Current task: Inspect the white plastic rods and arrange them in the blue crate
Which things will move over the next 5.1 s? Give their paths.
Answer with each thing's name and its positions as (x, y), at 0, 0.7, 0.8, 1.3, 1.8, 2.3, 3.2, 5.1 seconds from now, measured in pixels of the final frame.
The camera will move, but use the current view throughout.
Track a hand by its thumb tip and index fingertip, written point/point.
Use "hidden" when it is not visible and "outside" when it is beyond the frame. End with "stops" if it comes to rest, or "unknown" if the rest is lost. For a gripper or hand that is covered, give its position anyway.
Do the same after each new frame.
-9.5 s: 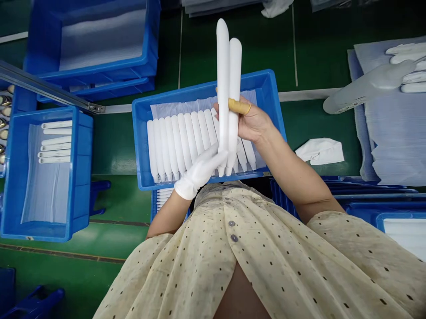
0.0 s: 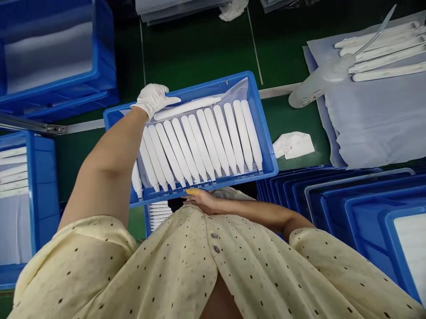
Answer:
blue plastic crate of white rods: (192, 140) (188, 130) (186, 131) stops
white plastic rod: (136, 175) (136, 175) (136, 175) (136, 175) (111, 161) (61, 152) hidden (145, 155)
white plastic rod: (148, 162) (148, 162) (148, 162) (148, 162) (137, 152) (122, 152) hidden hidden
right hand: (182, 191)/(180, 195) (200, 177)/(194, 194) (192, 189)/(192, 204) (140, 130)/(140, 128) (102, 129)/(97, 125) (81, 89)/(72, 88) unknown

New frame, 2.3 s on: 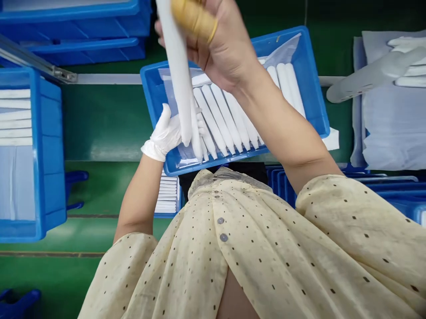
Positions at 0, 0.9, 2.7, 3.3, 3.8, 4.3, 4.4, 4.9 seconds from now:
white plastic rod: (176, 66) hidden (177, 123) (180, 118) (190, 94) (202, 71) (201, 77) (194, 81)
white plastic rod: (206, 131) (206, 131) (206, 131) (191, 118) (209, 88) (226, 66) (228, 71) (250, 66)

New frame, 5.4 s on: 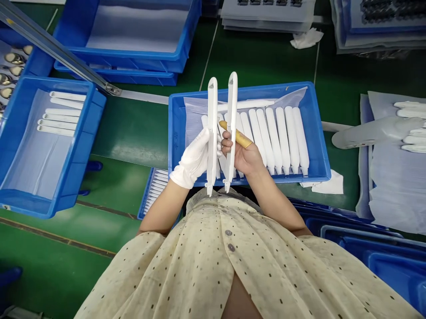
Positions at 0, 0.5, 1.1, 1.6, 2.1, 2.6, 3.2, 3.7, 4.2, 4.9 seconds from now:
white plastic rod: (212, 136) (202, 140) (204, 139) (182, 129) hidden hidden (119, 138) (117, 141) (121, 145) (78, 143)
white plastic rod: (232, 132) (225, 131) (226, 129) (226, 128) (215, 126) (195, 142) (190, 147) (177, 150) (151, 157) (151, 157)
left hand: (213, 128)/(220, 123) (209, 126)/(213, 119) (204, 129)/(210, 128) (214, 140)/(220, 119) (192, 122)/(212, 118) (176, 101)/(184, 120) (150, 119)/(161, 125) (156, 119)/(164, 124) (164, 101)/(163, 105) (99, 89)/(169, 91)
right hand: (230, 131)/(223, 121) (225, 127)/(217, 122) (227, 133)/(223, 123) (221, 147)/(221, 127) (227, 149)/(219, 132) (215, 159)/(205, 150) (192, 141)/(193, 129) (187, 146)/(188, 142) (203, 175)/(200, 175) (207, 168)/(202, 166)

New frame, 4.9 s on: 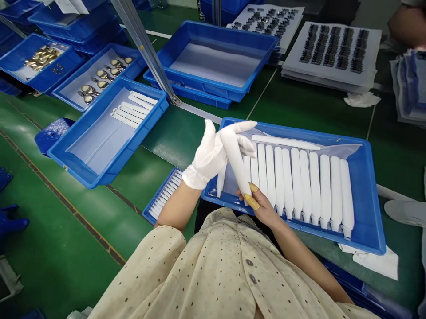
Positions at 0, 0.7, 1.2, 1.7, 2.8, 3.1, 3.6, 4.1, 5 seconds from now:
white plastic rod: (247, 167) (247, 167) (247, 167) (254, 170) (241, 172) (254, 154) (260, 154) (257, 163) (256, 161)
white plastic rod: (254, 168) (254, 168) (254, 168) (264, 173) (249, 163) (265, 153) (269, 151) (268, 165) (272, 159)
left hand: (212, 114)/(253, 125) (223, 126)/(225, 116) (231, 170)/(235, 158) (255, 165)/(252, 148) unknown
right hand: (245, 194)/(238, 190) (241, 178)/(243, 168) (247, 155)/(243, 154) (245, 126)/(244, 134) (256, 220)/(246, 213) (251, 215)/(242, 207) (264, 179)/(271, 159) (261, 174)/(261, 158) (269, 166)/(264, 156)

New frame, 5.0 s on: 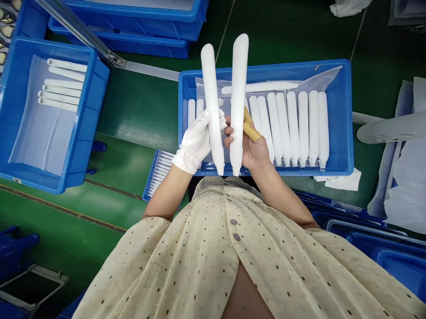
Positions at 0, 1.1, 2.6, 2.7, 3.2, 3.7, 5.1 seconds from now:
white plastic rod: (213, 110) (214, 106) (170, 106) (175, 112) (206, 111) (208, 117) (217, 122)
white plastic rod: (238, 105) (235, 111) hidden (219, 133) (207, 116) stops
white plastic rod: (242, 120) (242, 120) (242, 120) (242, 120) (242, 120) (242, 120) (241, 133)
white plastic rod: (256, 120) (256, 120) (256, 120) (256, 120) (256, 120) (256, 120) (256, 136)
left hand: (211, 107)/(217, 99) (228, 115)/(226, 90) (164, 85)/(185, 83) (170, 93)/(189, 90) (207, 111)/(219, 112) (208, 101)/(223, 100) (251, 114)/(247, 102)
right hand: (238, 117)/(233, 106) (235, 136)/(234, 113) unknown

